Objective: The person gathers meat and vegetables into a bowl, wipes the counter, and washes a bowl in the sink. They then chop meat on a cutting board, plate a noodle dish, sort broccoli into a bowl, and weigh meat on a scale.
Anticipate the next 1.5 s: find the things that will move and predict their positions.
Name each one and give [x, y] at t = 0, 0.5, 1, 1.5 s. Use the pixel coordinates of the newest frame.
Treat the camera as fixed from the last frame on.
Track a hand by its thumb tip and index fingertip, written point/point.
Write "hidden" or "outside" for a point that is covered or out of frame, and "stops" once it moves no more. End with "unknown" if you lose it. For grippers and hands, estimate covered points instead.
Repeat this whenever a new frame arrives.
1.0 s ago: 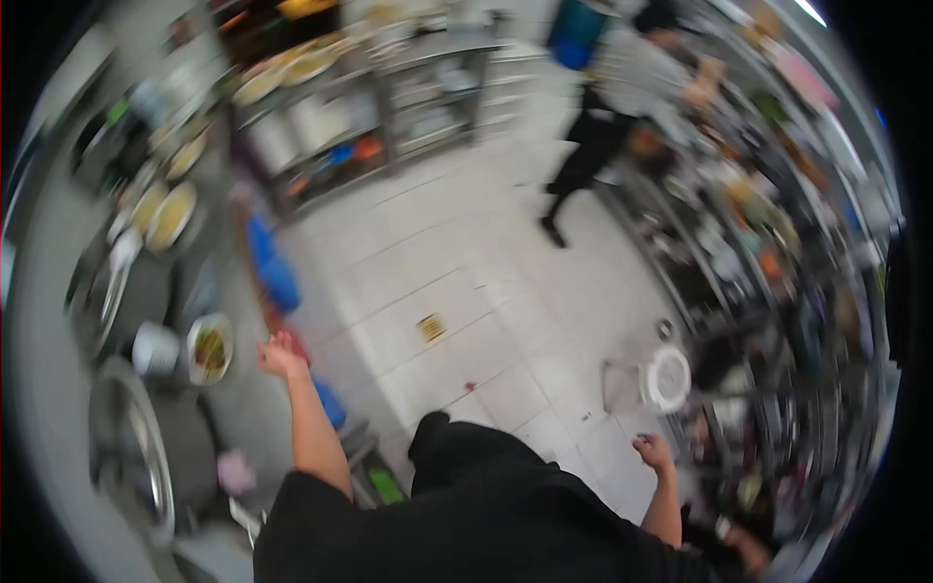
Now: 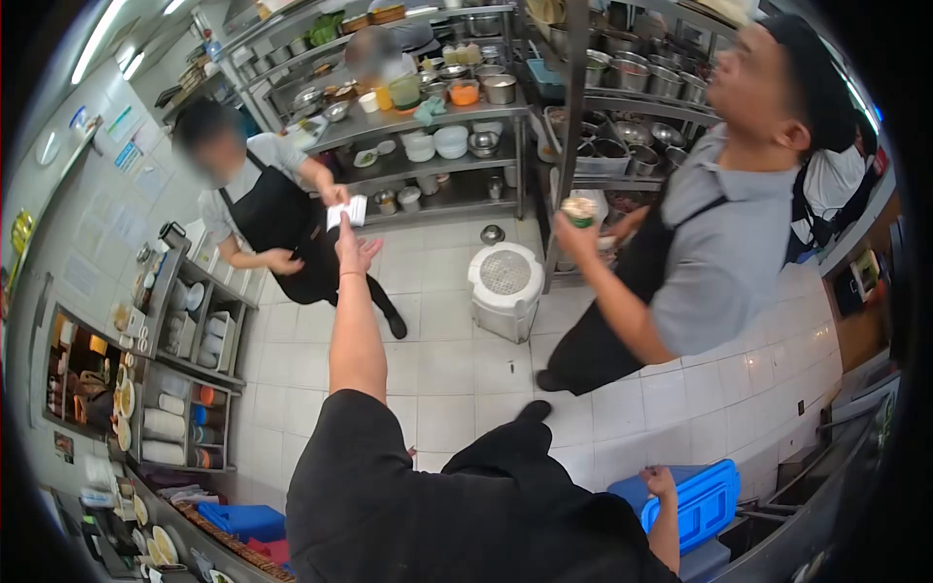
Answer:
white paper order slip: [347, 213] [573, 205] [724, 222] [748, 53]
left hand: [344, 210]/[347, 226] [435, 345]/[429, 352] [721, 203]/[718, 208] [748, 44]/[744, 38]
right hand: [639, 468]/[643, 467] [701, 434]/[701, 439] [767, 315]/[765, 317] [784, 306]/[783, 310]

